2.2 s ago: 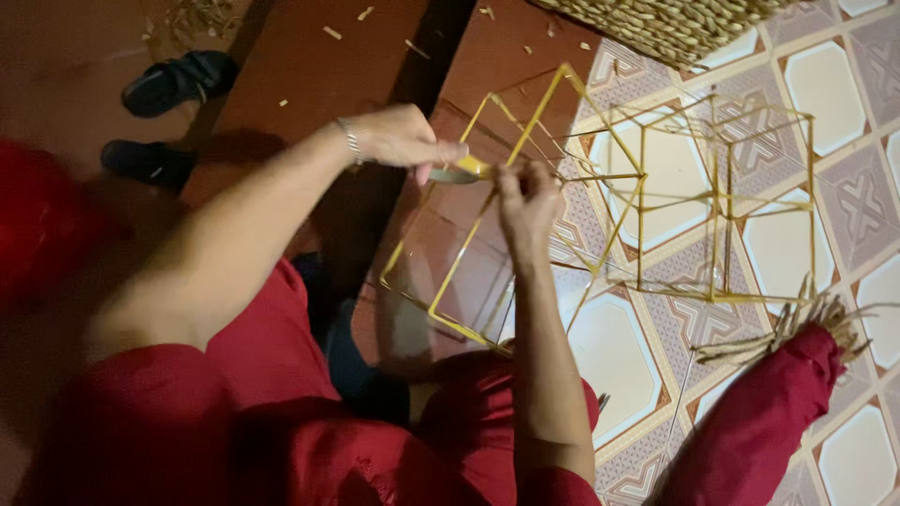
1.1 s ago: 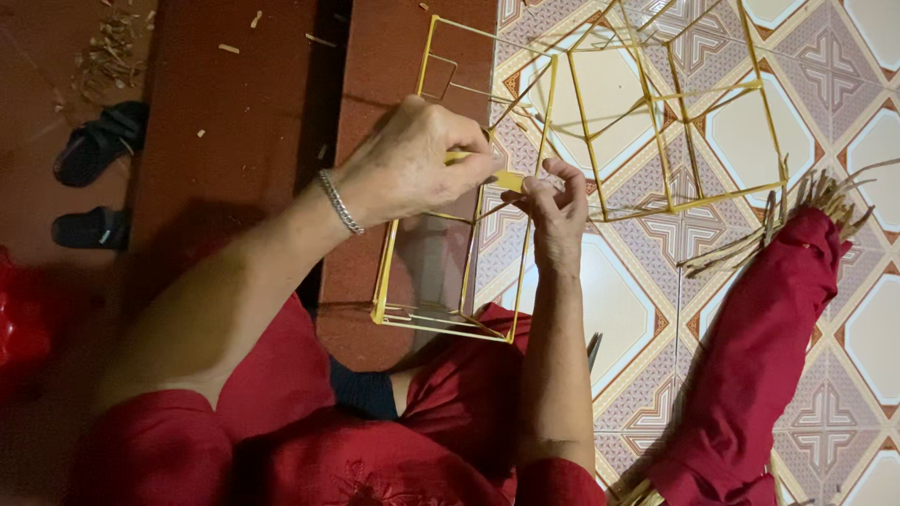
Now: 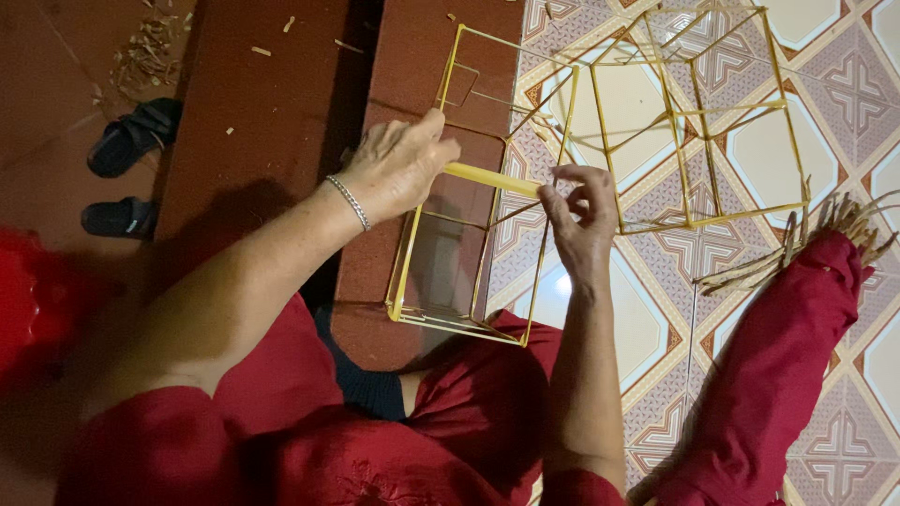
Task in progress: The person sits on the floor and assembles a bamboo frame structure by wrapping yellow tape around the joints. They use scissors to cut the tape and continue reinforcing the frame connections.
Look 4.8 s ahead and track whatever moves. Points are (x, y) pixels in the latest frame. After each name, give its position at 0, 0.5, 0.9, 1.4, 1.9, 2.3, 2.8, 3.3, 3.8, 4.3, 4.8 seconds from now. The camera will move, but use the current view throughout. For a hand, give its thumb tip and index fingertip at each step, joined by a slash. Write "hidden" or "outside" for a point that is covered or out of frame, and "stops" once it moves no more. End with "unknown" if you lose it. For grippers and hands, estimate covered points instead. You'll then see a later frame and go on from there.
yellow-taped box frame: (482, 191) (480, 190) (483, 191) (479, 169) (482, 199) (483, 192) (475, 163) (470, 153) (459, 151) (455, 150) (450, 155)
roll of yellow tape: (377, 152) (364, 155) (362, 159) (362, 162) (406, 186) (393, 190) (389, 177) (389, 179) (381, 172) (380, 180) (368, 183)
black scissors: (598, 366) (598, 366) (598, 366) (598, 366) (589, 419) (587, 426) (596, 418) (588, 367) (423, 289) (411, 244) (410, 245)
left hand: (440, 157)/(438, 159) (435, 157)/(431, 161) (449, 174)/(435, 170) (453, 161)/(425, 155) (423, 147)/(432, 141) (424, 161)/(415, 162) (424, 151)/(401, 158) (418, 150)/(417, 152) (415, 142)/(410, 146) (414, 150)/(408, 159) (412, 144)/(404, 145)
right hand: (540, 188)/(554, 175) (530, 191)/(548, 195) (524, 196)/(541, 190) (616, 326)/(615, 327) (584, 407)/(603, 402) (565, 424)/(586, 423) (578, 420)/(616, 423) (671, 412)/(586, 330) (504, 277)/(446, 275) (461, 195)/(428, 232) (450, 221)/(421, 230)

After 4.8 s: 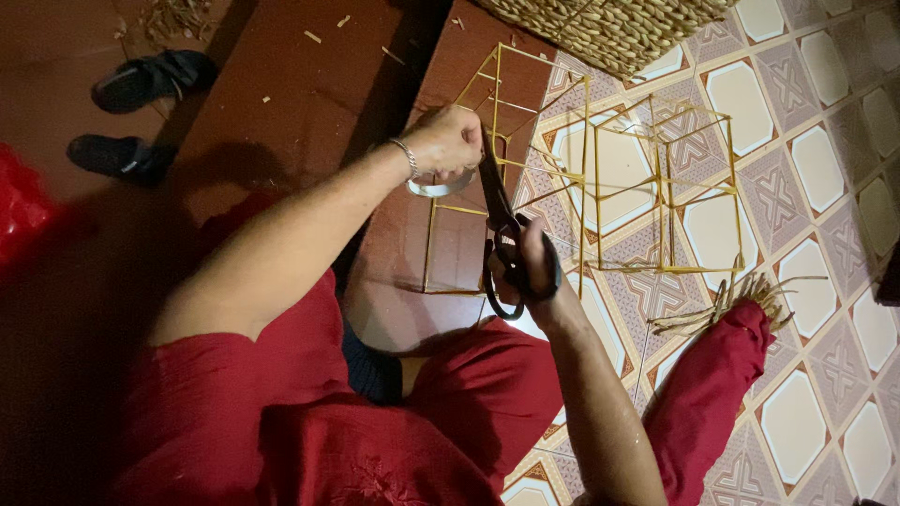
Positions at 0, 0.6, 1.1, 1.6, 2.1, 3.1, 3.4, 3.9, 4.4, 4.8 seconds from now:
yellow-taped box frame: (510, 171) (513, 209) (513, 209) (513, 209) (513, 209) (513, 209) (513, 209) (515, 215) (517, 215) (523, 216)
roll of yellow tape: (440, 177) (412, 306) (427, 323) (443, 339) (452, 366) (511, 351) (515, 335) (517, 338) (448, 309) (431, 298)
black scissors: (505, 228) (631, 375) (556, 408) (548, 415) (562, 417) stops
left hand: (486, 155)/(480, 154) (455, 324)/(453, 318) (444, 291)/(435, 294) (456, 333)/(452, 337) (471, 373)/(474, 369) (501, 371)/(515, 354) (516, 350)/(521, 342) (505, 355)/(517, 339) (476, 318)/(463, 309) (465, 302)/(449, 292)
right hand: (536, 216)/(486, 224) (615, 379)/(626, 375) (533, 416)/(569, 417) (550, 429)/(556, 424) (483, 377)/(493, 366) (554, 333)/(556, 339) (560, 317)/(560, 319) (558, 313)/(576, 316) stops

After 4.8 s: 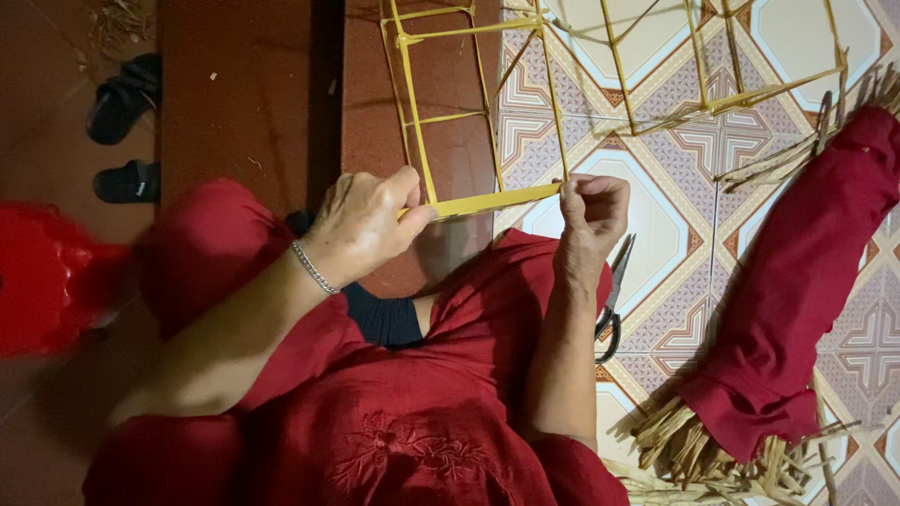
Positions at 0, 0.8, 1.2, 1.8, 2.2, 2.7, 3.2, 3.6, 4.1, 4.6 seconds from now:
yellow-taped box frame: (471, 77) (472, 76) (472, 75) (473, 53) (465, 31) (470, 43) (464, 32) (461, 26) stops
roll of yellow tape: (387, 218) (364, 217) (353, 216) hidden hidden hidden hidden hidden (419, 210) (426, 212)
black scissors: (613, 302) (613, 302) (613, 302) (613, 302) (613, 302) (611, 304) (653, 290) (515, 292) (489, 259) (480, 247)
left hand: (430, 210)/(407, 204) (450, 218)/(425, 215) (446, 218)/(429, 219) (442, 196)/(439, 201) (478, 163)/(451, 171) (445, 174)/(434, 132) (457, 167)/(446, 165) (445, 168)/(439, 166) (449, 171)/(440, 171) (452, 169)/(444, 166)
right hand: (565, 186)/(588, 189) (543, 200)/(544, 188) (543, 196)/(551, 192) (560, 159)/(568, 142) (638, 240)/(642, 236) (586, 321)/(607, 320) (663, 307)/(637, 278) (563, 330)/(511, 288) (522, 289)/(485, 257) (494, 262)/(475, 239)

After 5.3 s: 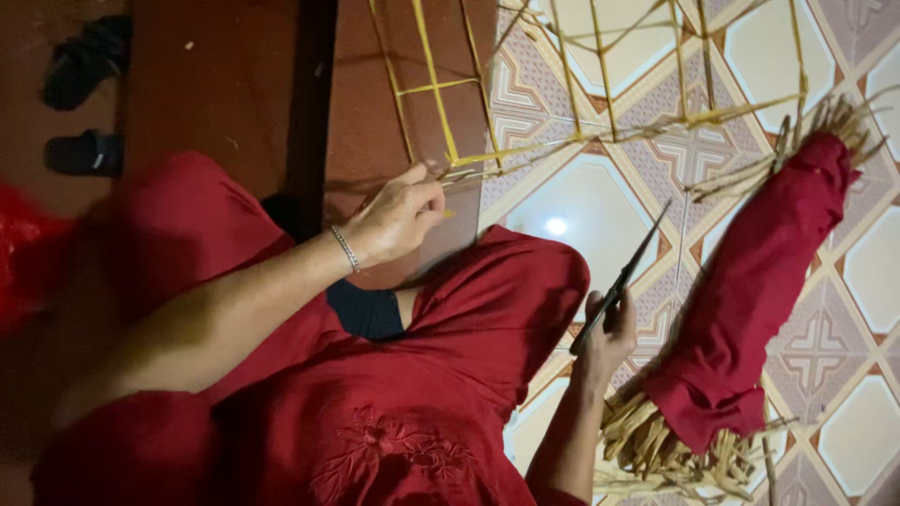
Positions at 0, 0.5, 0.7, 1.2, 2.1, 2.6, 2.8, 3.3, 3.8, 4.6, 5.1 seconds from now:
yellow-taped box frame: (471, 49) (469, 67) (457, 64) (404, 88) (472, 54) (463, 50) stops
roll of yellow tape: (429, 218) (429, 169) (397, 157) (396, 180) (276, 94) (343, 131) (371, 118) (364, 128) (357, 138) (320, 98) (316, 75)
black scissors: (616, 288) (585, 305) (582, 298) (589, 277) stops
left hand: (438, 214)/(432, 213) (434, 167)/(429, 172) (408, 135)/(397, 137) (398, 171)/(402, 174) (241, 6)/(251, 1) (350, 100)/(369, 84) (374, 121)/(391, 105) (365, 161)/(377, 132) (362, 155)/(362, 138) (307, 85)/(324, 39) (384, 28)/(348, 26)
right hand: (596, 295)/(618, 286) (572, 325)/(591, 307) (563, 318)/(574, 310) (493, 224)/(554, 169) (639, 103)/(599, 112) (591, 130)/(639, 87) (477, 143)/(478, 110) (418, 133)/(426, 119) (414, 130)/(416, 131) (490, 31)/(497, 39) outside

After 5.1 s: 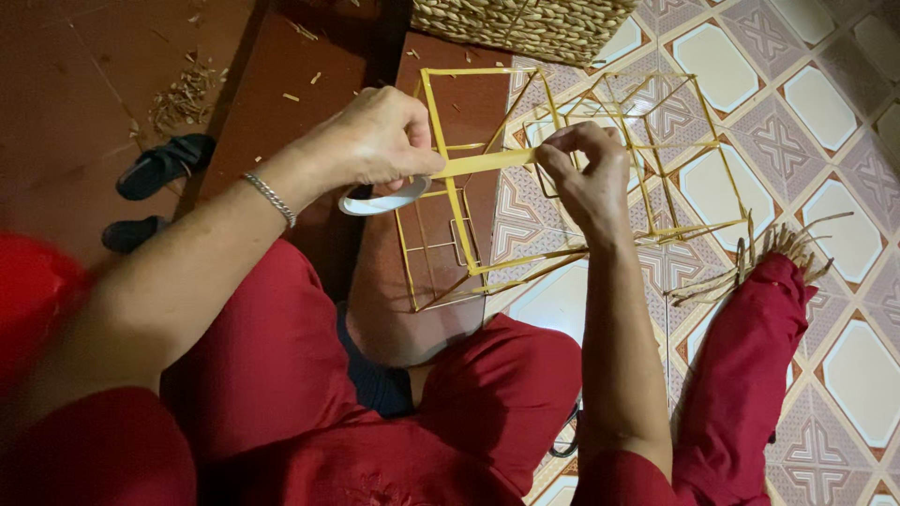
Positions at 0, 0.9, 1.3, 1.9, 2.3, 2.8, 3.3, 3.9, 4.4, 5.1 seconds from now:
yellow-taped box frame: (489, 183) (489, 183) (490, 184) (488, 184) (494, 177) (488, 178) (481, 174) (474, 175) (472, 172) (468, 169)
roll of yellow tape: (385, 191) (371, 178) (365, 173) (410, 169) (442, 166) (431, 192) (411, 206) (416, 209) stops
black scissors: (571, 424) (571, 424) (571, 424) (571, 424) (571, 424) (581, 399) (607, 402) (483, 283) (429, 229) (434, 220)
left hand: (436, 165)/(412, 163) (458, 172)/(439, 171) (449, 166)/(444, 174) (469, 172)/(444, 173) (464, 151)/(455, 166) (434, 182)/(435, 111) (442, 173)/(419, 180) (431, 180)/(435, 179) (429, 196)/(431, 188) (434, 190)/(427, 191)
right hand: (541, 153)/(547, 152) (527, 159)/(542, 145) (520, 162)/(521, 166) (527, 147)/(530, 149) (654, 261)/(665, 255) (550, 422)/(570, 411) (605, 405)/(615, 404) (496, 334)/(524, 287) (466, 284)/(491, 232) (458, 271)/(478, 225)

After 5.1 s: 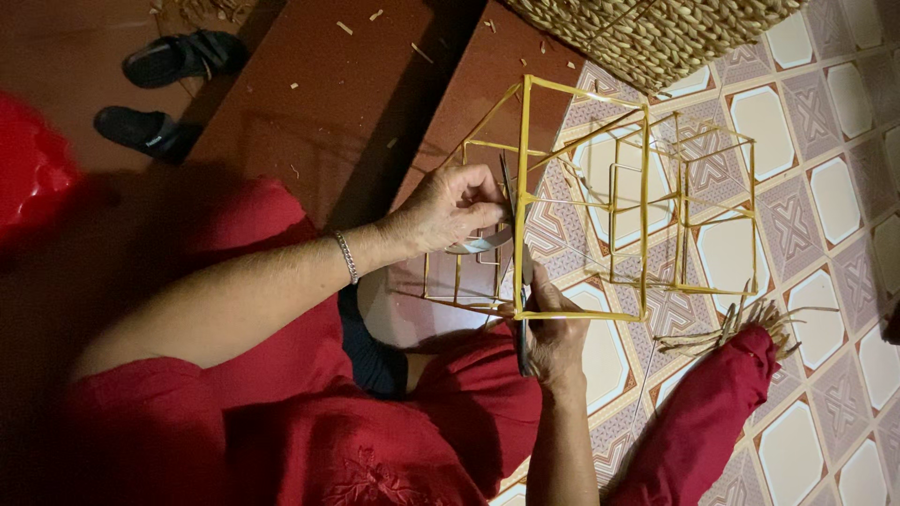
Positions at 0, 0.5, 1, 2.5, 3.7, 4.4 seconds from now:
yellow-taped box frame: (541, 204) (541, 203) (539, 204) (542, 234) (546, 254) (528, 270)
roll of yellow tape: (475, 233) (475, 238) (473, 237) (458, 307) (455, 266) (446, 304)
black scissors: (519, 267) (518, 257) (520, 255) (572, 428) (590, 441) (590, 441)
left hand: (501, 213)/(493, 211) (496, 216)/(493, 212) (494, 215)/(492, 208) (488, 274)/(482, 278) (475, 265)/(466, 255) (474, 320)/(468, 314)
right hand: (501, 300)/(530, 259) (500, 286)/(536, 240) (498, 285)/(537, 228) (543, 442)/(577, 423) (579, 402)/(592, 398) (500, 337)/(505, 322)

